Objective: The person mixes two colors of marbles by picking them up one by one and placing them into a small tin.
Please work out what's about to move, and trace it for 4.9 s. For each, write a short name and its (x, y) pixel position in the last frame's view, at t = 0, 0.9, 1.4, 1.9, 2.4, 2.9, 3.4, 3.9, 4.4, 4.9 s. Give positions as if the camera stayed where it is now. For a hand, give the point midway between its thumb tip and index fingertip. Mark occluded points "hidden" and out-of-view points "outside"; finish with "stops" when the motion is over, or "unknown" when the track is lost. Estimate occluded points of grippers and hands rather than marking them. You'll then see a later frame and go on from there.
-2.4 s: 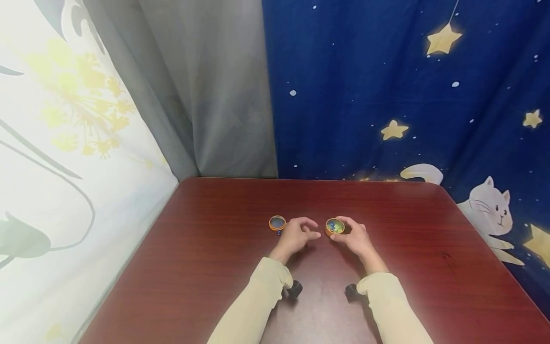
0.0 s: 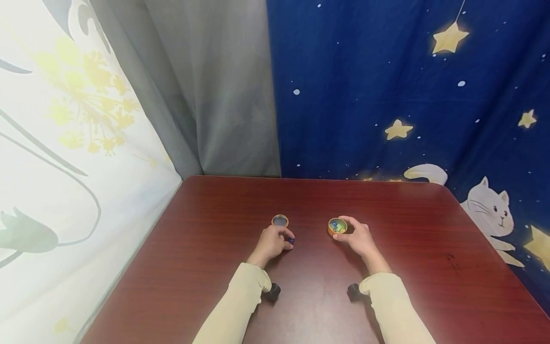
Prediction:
blue marble: (291, 241) (292, 241) (291, 239) (293, 236) (299, 232) (316, 230) (325, 229) (331, 227) (333, 226) hidden
left hand: (289, 244) (289, 244) (289, 242) (289, 239) (296, 234) (313, 233) (323, 231) (328, 229) (329, 227) unknown

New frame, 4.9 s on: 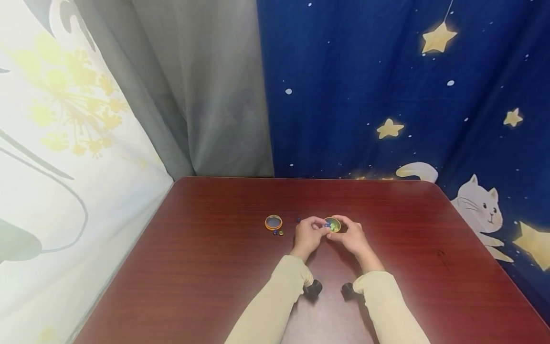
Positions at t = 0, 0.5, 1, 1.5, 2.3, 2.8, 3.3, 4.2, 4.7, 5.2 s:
blue marble: (298, 219) (298, 219) (298, 219) (298, 219) hidden hidden (303, 222) (306, 226) (311, 226) (314, 220)

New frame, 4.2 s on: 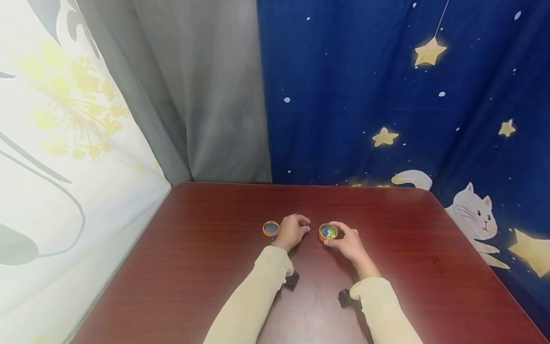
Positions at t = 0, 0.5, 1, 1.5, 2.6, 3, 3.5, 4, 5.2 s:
blue marble: (307, 225) (312, 224) (317, 224) (322, 227) (323, 229) hidden hidden hidden hidden
left hand: (305, 226) (310, 224) (315, 226) (319, 229) (319, 232) (316, 232) (307, 233) (304, 235) (279, 236)

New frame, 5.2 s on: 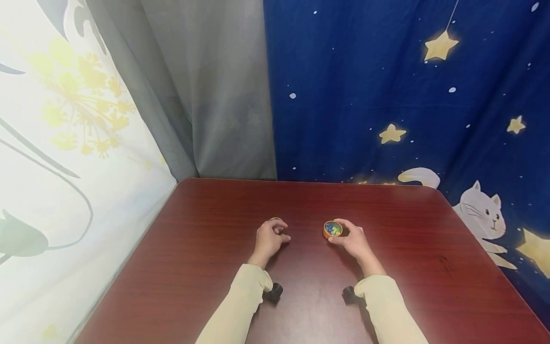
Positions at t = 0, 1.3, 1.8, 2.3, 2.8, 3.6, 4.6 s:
blue marble: hidden (277, 235) (277, 235) (277, 234) (280, 230) (289, 226) (307, 227)
left hand: (284, 233) (275, 237) (274, 236) (274, 235) (277, 233) (287, 227) (305, 229)

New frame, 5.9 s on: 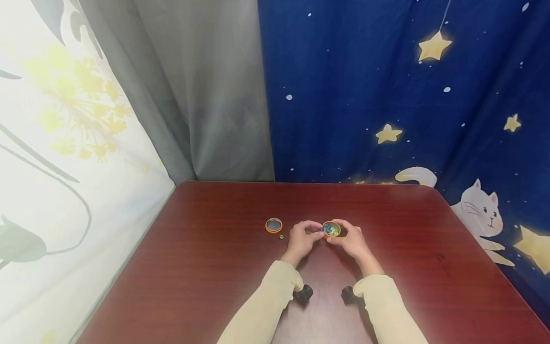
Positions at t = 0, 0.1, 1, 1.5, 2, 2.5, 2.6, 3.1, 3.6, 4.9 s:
left hand: (319, 231) (319, 230) (322, 231) (322, 232) (323, 236) (325, 239) (325, 240) (308, 230) (295, 230) (280, 238)

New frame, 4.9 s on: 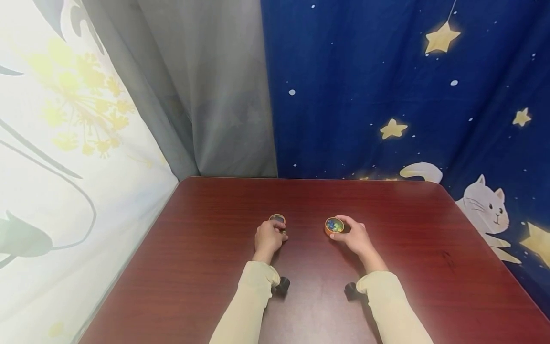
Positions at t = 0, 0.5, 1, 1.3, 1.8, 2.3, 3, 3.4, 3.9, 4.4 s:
yellow-green marble: (284, 233) (284, 233) (285, 234) (285, 233) (286, 233) (288, 232) (300, 231) (303, 231) (310, 231) (319, 231)
left hand: (282, 233) (282, 233) (282, 233) (283, 234) (284, 234) (287, 232) (299, 233) (301, 233) (307, 233) (316, 232)

